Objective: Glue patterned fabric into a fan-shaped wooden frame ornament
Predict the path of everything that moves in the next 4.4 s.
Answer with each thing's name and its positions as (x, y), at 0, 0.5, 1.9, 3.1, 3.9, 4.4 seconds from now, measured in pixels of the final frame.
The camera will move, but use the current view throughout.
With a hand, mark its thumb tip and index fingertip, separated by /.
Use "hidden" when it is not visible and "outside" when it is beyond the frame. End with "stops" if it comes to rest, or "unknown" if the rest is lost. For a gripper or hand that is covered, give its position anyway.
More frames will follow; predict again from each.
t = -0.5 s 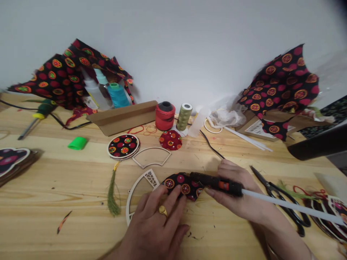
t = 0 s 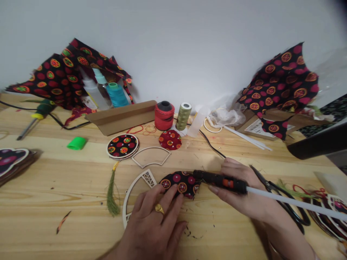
black hot glue gun: (223, 182) (229, 182) (225, 199) (217, 202) (237, 196) (238, 203)
left hand: (180, 217)/(183, 196) (179, 215)/(183, 195) (167, 215)/(175, 206) (163, 210)/(170, 195) (172, 199)/(165, 166) (170, 193)/(165, 164)
right hand: (210, 183)/(225, 192) (218, 185)/(227, 191) (211, 206)/(230, 210) (203, 210)/(217, 211) (222, 198)/(236, 203) (226, 206)/(239, 211)

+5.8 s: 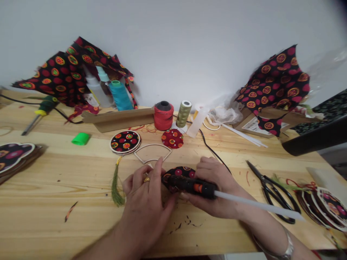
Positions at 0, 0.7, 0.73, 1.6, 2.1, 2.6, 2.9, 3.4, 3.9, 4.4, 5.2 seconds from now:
black hot glue gun: (194, 187) (194, 191) (194, 191) (218, 176) (232, 182) (244, 190) (241, 185) (223, 172) (221, 173) (226, 174) (226, 174)
fan-shaped black patterned fabric piece: (179, 173) (179, 175) (179, 175) (181, 179) stops
fan-shaped wooden lattice frame: (149, 165) (149, 165) (149, 165) (149, 165) (149, 165) (149, 165) (149, 165) (149, 165) (149, 165) (138, 192) (134, 188)
left hand: (170, 187)/(163, 156) (169, 188)/(163, 158) (169, 188)/(162, 158) (170, 187)/(162, 157) (170, 187)/(163, 156) (170, 186)/(163, 156) (170, 187)/(163, 157) (165, 191)/(158, 164) (135, 200)/(130, 172) (142, 197)/(128, 167) (130, 196)/(119, 167)
right hand: (182, 196)/(196, 191) (183, 198)/(196, 194) (183, 198)/(196, 194) (204, 178)/(218, 186) (218, 183)/(229, 191) (228, 191)/(238, 197) (227, 184)/(239, 193) (229, 176)/(223, 169) (234, 173)/(223, 161) (200, 198)/(195, 174) (183, 191)/(190, 158)

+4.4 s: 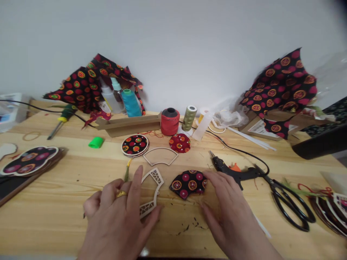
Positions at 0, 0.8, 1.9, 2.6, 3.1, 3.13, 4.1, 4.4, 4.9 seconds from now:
fan-shaped black patterned fabric piece: (189, 183) (188, 182) (182, 196) (181, 196) (181, 196) (181, 196) (179, 197) (179, 194) (180, 194)
fan-shaped wooden lattice frame: (149, 192) (144, 189) (181, 197) (185, 198) (183, 199) (183, 199) (189, 184) (186, 188) (182, 193)
left hand: (152, 197)/(139, 168) (141, 196)/(131, 169) (169, 210)/(172, 181) (169, 219)/(160, 179) (172, 218)/(162, 177) (173, 217)/(162, 177) (168, 209)/(163, 175) (166, 207)/(163, 174) (167, 211)/(161, 177)
right hand: (207, 200)/(202, 176) (190, 192)/(197, 161) (195, 208)/(192, 181) (197, 206)/(194, 184) (195, 207)/(191, 184) (196, 207)/(191, 184) (200, 197)/(200, 173) (198, 199)/(198, 175) (192, 204)/(195, 180)

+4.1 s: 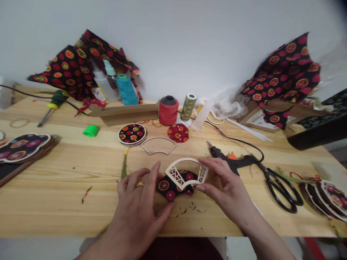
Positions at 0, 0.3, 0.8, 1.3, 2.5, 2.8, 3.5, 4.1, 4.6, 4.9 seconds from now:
fan-shaped wooden lattice frame: (187, 171) (184, 175) (180, 179) (179, 182) stops
right hand: (197, 183)/(198, 160) (195, 185)/(195, 163) (189, 190)/(192, 168) (189, 194)/(192, 173) (188, 195)/(190, 173) (186, 200)/(192, 172) (190, 195)/(194, 170) (190, 194)/(193, 172) stops

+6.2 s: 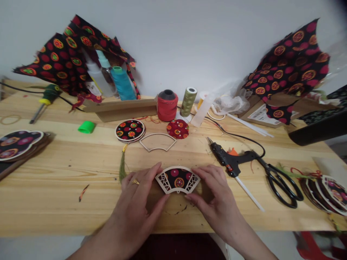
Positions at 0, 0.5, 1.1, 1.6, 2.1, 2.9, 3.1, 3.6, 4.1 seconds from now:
fan-shaped wooden lattice frame: (178, 178) (177, 178) (178, 178) (177, 179) (178, 179) (195, 165) (209, 160) (192, 168) (178, 181)
left hand: (162, 188)/(162, 165) (162, 188)/(162, 166) (162, 189)/(162, 166) (162, 190)/(162, 168) (162, 189)/(162, 167) (163, 190)/(158, 163) (164, 190)/(160, 163) (166, 193)/(159, 163) (166, 194)/(162, 166)
right hand: (188, 192)/(191, 171) (188, 191)/(191, 170) (189, 190)/(192, 171) (187, 193)/(192, 171) (188, 192)/(192, 170) (206, 181)/(212, 165) (215, 177)/(220, 163) (204, 182)/(208, 168) (190, 194)/(194, 176)

